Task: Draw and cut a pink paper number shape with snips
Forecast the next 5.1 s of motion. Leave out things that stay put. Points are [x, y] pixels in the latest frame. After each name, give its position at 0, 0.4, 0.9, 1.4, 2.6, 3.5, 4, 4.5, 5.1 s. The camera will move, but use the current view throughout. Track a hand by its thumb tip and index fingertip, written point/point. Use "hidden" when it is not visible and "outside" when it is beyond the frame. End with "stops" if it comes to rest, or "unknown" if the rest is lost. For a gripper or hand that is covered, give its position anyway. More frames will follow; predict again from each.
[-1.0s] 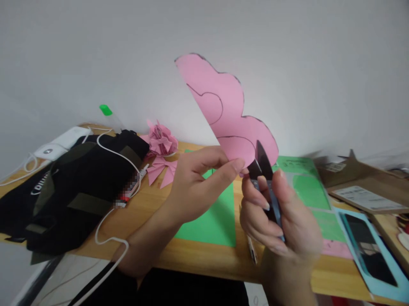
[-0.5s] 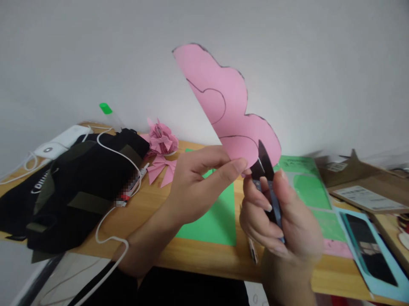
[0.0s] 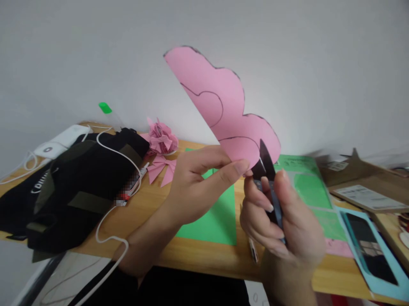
pink paper number shape: [228, 111] [228, 111] [228, 110] [226, 112] [232, 109] [233, 108] [235, 108] [237, 106] [238, 105]
left hand: [250, 161]/[252, 181] [250, 162]/[253, 181] [251, 162]/[253, 181] [248, 162]/[253, 182] [251, 161]/[252, 183] [250, 160]/[249, 185] [250, 160]/[249, 185] [257, 164]/[247, 186] [257, 161]/[239, 185]

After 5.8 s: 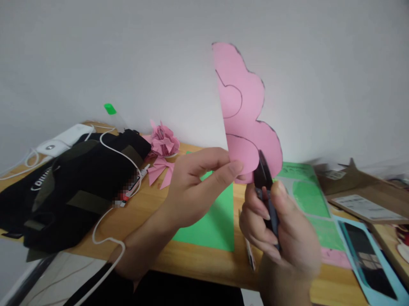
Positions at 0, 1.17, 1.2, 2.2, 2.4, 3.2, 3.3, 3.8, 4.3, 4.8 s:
pink paper number shape: [246, 114] [254, 113] [253, 113] [254, 112] [255, 112] [264, 111] [258, 117] [264, 114] [263, 115] [263, 118]
left hand: [257, 165]/[232, 189] [253, 166]/[233, 188] [253, 165]/[233, 188] [254, 165]/[235, 189] [257, 164]/[235, 188] [241, 161]/[234, 181] [241, 162]/[234, 183] [250, 165]/[233, 186] [249, 166]/[229, 187] [246, 167]/[227, 187]

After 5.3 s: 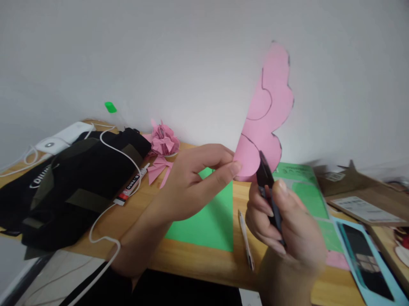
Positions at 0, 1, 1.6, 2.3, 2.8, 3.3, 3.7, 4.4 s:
pink paper number shape: [267, 119] [259, 120] [261, 123] [261, 123] [262, 125] [265, 128] [267, 130] [267, 133]
black thread snips: [268, 190] [259, 192] stops
left hand: [242, 165]/[227, 186] [242, 160]/[236, 182] [244, 162]/[241, 185] [245, 162]/[245, 183] [245, 161]/[243, 182] [241, 163]/[238, 185] [242, 165]/[238, 186] [242, 169]/[236, 188]
right hand: [275, 174]/[264, 213] [267, 185]/[262, 224] [267, 183]/[259, 222] [266, 182]/[260, 221] [266, 183]/[258, 223] [263, 187]/[262, 226] [266, 188]/[265, 228] [267, 188]/[264, 227]

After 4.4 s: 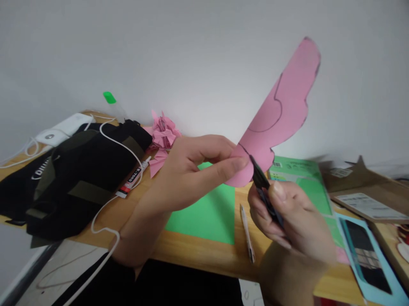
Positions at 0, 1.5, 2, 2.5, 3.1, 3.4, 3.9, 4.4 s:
pink paper number shape: [281, 122] [283, 126] [279, 130] [280, 136] [279, 135] [280, 136] [283, 137] [286, 141]
left hand: [250, 162]/[242, 183] [250, 166]/[243, 187] [254, 162]/[238, 184] [250, 162]/[235, 188] [250, 163]/[240, 190] [247, 162]/[238, 188] [249, 165]/[235, 190] [256, 168]/[237, 188]

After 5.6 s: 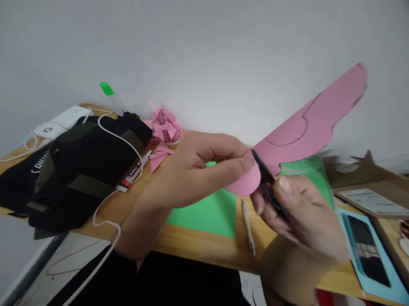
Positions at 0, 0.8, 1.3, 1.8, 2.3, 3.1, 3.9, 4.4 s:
pink paper number shape: [305, 137] [305, 140] [302, 141] [300, 139] [283, 149] [281, 150] [211, 219] [208, 236]
black thread snips: [269, 184] [268, 184] [268, 185] [267, 186] [265, 184] [351, 177] [260, 229] [230, 254]
small pink semicircle paper offcut: hidden hidden hidden hidden [230, 165] [239, 153] [203, 209] [201, 216]
left hand: [261, 165]/[240, 188] [258, 169]/[235, 193] [267, 168]/[231, 193] [254, 163]/[239, 192] [245, 150]/[242, 180] [256, 143]/[247, 161] [201, 211]/[204, 212] [189, 229]/[197, 230]
right hand: [280, 176]/[262, 215] [281, 176]/[263, 217] [276, 178]/[264, 218] [272, 176]/[267, 218] [270, 169]/[246, 204] [322, 158]/[297, 168] [245, 223]/[250, 230] [212, 253]/[217, 248]

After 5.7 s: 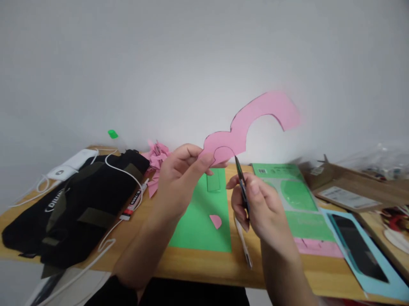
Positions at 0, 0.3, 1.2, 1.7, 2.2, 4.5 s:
pink paper number shape: [239, 136] [234, 146] [235, 147] [233, 145] [227, 140] hidden
black thread snips: [243, 185] [234, 187] [239, 183] [238, 183] [235, 184] [231, 187]
left hand: [215, 151]/[210, 162] [211, 163]/[207, 172] [215, 164]/[207, 175] [213, 163]/[205, 175] [207, 159]/[200, 170] unknown
right hand: [249, 178]/[231, 189] [236, 176]/[221, 191] [242, 175]/[228, 197] [242, 175]/[228, 197] [240, 177]/[230, 201] [234, 182]/[231, 207]

